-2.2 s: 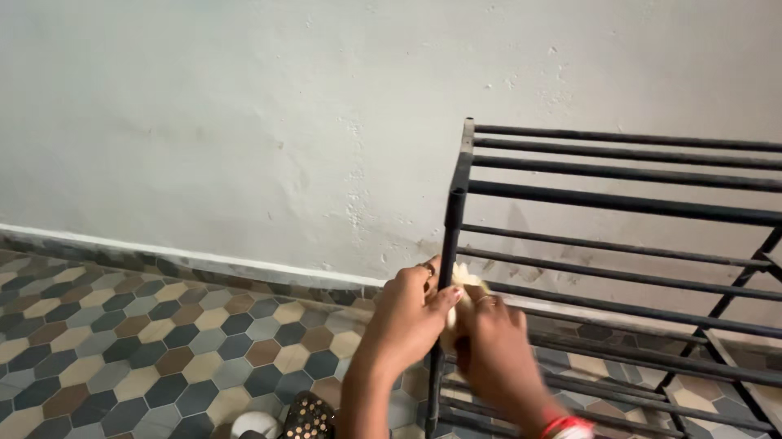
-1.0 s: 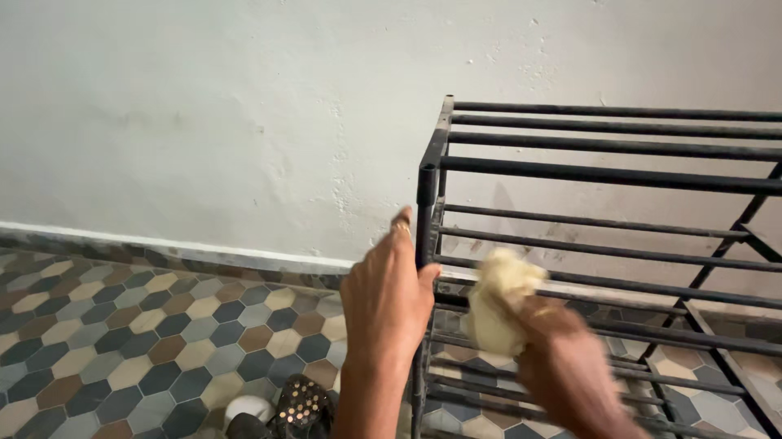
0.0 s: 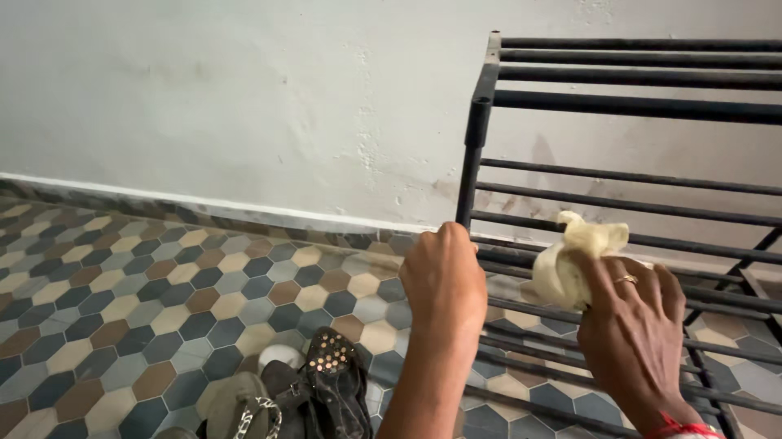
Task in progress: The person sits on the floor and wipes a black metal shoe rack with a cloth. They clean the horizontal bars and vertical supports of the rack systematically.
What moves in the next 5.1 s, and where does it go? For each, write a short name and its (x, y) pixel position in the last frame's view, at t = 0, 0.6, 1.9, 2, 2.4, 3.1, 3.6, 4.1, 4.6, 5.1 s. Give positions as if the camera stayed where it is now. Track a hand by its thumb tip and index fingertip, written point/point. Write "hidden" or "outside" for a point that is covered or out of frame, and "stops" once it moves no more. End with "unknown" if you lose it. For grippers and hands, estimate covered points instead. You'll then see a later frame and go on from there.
pale yellow cloth: (572, 259) (502, 259) (716, 297) (715, 297) (609, 275) outside outside outside outside outside
left hand: (462, 250)/(462, 250) (465, 248)/(461, 251) (530, 260)/(530, 268) (556, 271)/(559, 268) (571, 273)/(572, 273) (678, 297)/(685, 275) (725, 308)/(730, 281) outside outside outside
right hand: (597, 302)/(578, 253) (529, 295)/(520, 245) (748, 344)/(739, 273) (739, 343)/(732, 277) (639, 316)/(625, 256) outside outside outside outside outside

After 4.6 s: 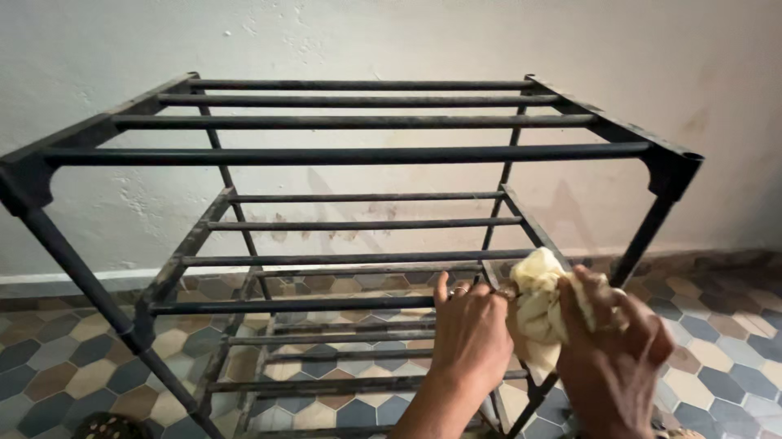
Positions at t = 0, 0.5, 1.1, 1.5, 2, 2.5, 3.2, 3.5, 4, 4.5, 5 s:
pale yellow cloth: (540, 305) (537, 325) (534, 371) (519, 301) (674, 179) (626, 281) (667, 296) (667, 154) outside (622, 219) (715, 142)
left hand: (495, 312)/(500, 313) (490, 314)/(515, 287) (484, 322)/(496, 270) (491, 316)/(502, 301) (695, 217)/(685, 187) (621, 172)/(627, 146) (620, 174)/(638, 139) (636, 181)/(628, 172) (604, 122)/(613, 119) (603, 194)/(546, 157) (644, 132)/(562, 130)
right hand: (571, 325)/(567, 288) (568, 379)/(540, 353) (584, 371)/(553, 348) (530, 323)/(522, 280) (641, 226)/(671, 199) (640, 269)/(670, 259) (728, 218)/(754, 188) (651, 189)/(698, 126) (661, 181)/(683, 131) (640, 203)/(616, 178) outside

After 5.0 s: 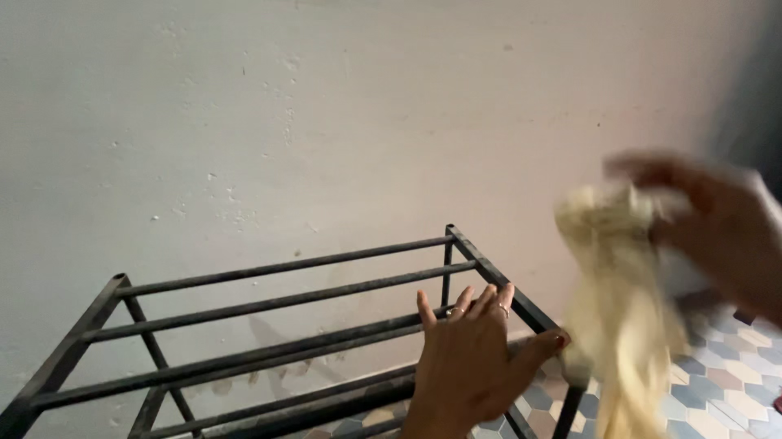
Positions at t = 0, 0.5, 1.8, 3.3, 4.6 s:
pale yellow cloth: (617, 299) (515, 280) (503, 287) (508, 294) (534, 317)
left hand: (565, 335)/(495, 291) (525, 323)/(510, 298) (491, 286)/(511, 308) (556, 379)/(481, 277) (552, 366)/(492, 287)
right hand: (650, 215)/(628, 176) (554, 228)/(540, 225) (501, 290)/(471, 258) (532, 304)/(514, 291) (549, 324)/(534, 307)

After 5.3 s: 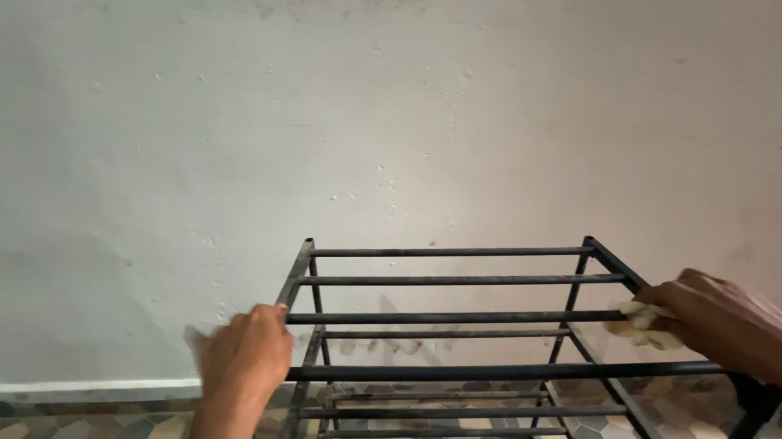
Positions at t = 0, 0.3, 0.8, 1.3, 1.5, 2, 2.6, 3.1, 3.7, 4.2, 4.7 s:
pale yellow cloth: (648, 323) (468, 319) (301, 298) (524, 315) (650, 307) (451, 319) (343, 322) (633, 307) (361, 311) (256, 257) (260, 268)
left hand: (281, 304)/(264, 312) (288, 316)/(287, 335) (298, 329)/(288, 294) (287, 334)/(287, 292) (290, 335)/(287, 291) (295, 301)/(281, 295) (296, 308)/(286, 309) (285, 314)/(281, 300) (261, 272)/(274, 288) (241, 262)/(252, 266) (256, 259)/(241, 261)
right hand: (651, 331)/(657, 322) (479, 327)/(480, 308) (323, 332)/(316, 316) (548, 330)/(544, 304) (648, 315)/(640, 301) (472, 336)/(475, 317) (359, 331)/(347, 311) (646, 318)/(645, 290) (383, 318)/(373, 297) (301, 291)/(311, 288) (295, 313)/(298, 310)

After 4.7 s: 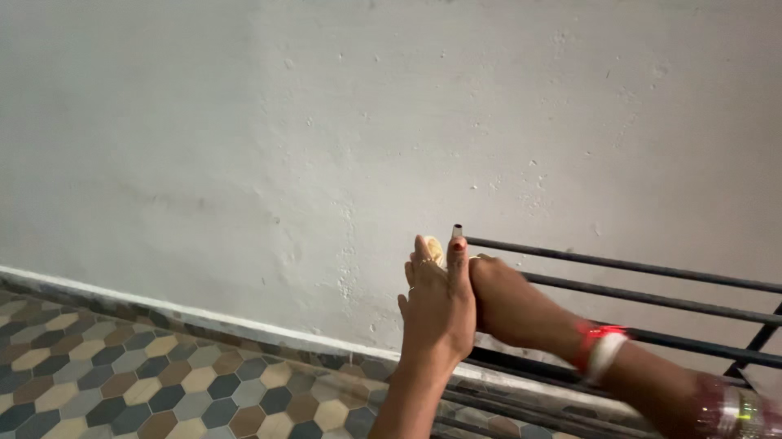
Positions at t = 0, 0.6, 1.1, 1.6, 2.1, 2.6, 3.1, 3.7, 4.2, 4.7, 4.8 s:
pale yellow cloth: (434, 251) (424, 248) (517, 241) (474, 270) (577, 295) (526, 348) (548, 254) (636, 230) (667, 223) (612, 232) (628, 226)
left hand: (462, 243)/(419, 241) (466, 241)/(419, 247) (462, 255)/(426, 246) (465, 313)/(458, 295) (467, 312)/(450, 273) (474, 322)/(461, 281) (570, 310)/(503, 266) (611, 146)/(622, 143) (665, 240)/(672, 258) (597, 225)/(625, 243) (641, 235)/(648, 256)
right hand: (461, 303)/(463, 300) (455, 259)/(451, 248) (541, 238)/(523, 219) (486, 271)/(483, 272) (594, 259)/(581, 257) (497, 273)/(487, 274) (585, 205)/(576, 193) (627, 270)/(609, 272) (693, 222)/(634, 210) (604, 274)/(603, 193) (636, 248)/(608, 208)

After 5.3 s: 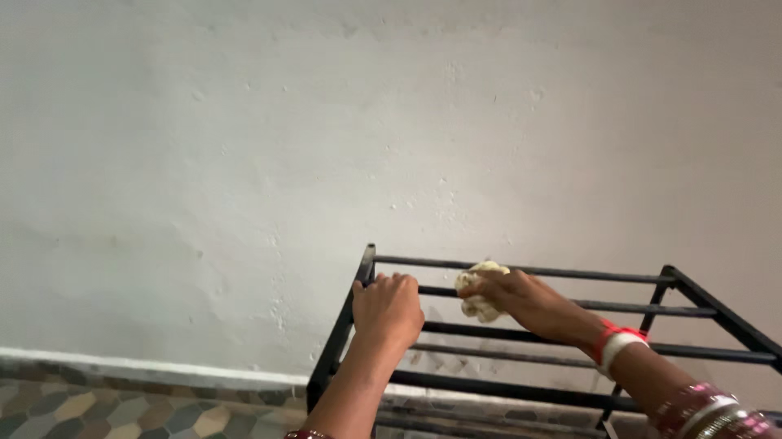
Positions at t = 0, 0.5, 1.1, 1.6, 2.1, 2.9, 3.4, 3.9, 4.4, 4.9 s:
pale yellow cloth: (481, 290) (589, 299) (574, 304) (561, 307) (427, 290) (648, 322) (609, 316) (683, 318) (606, 313) (675, 290)
left hand: (404, 306)/(405, 309) (404, 302)/(408, 289) (378, 264)/(350, 260) (384, 260)/(352, 254) (396, 269)/(380, 250) (403, 302)/(393, 294) (580, 334)/(574, 295) (595, 325)/(580, 295) stops
right hand: (475, 284)/(459, 295) (587, 304)/(572, 285) (382, 292)/(380, 285) (558, 315)/(559, 301) (428, 304)/(433, 288) (657, 327)/(650, 305) (618, 325)/(619, 313) (695, 315)/(689, 308) (626, 300)/(622, 289) (689, 293)/(689, 281)

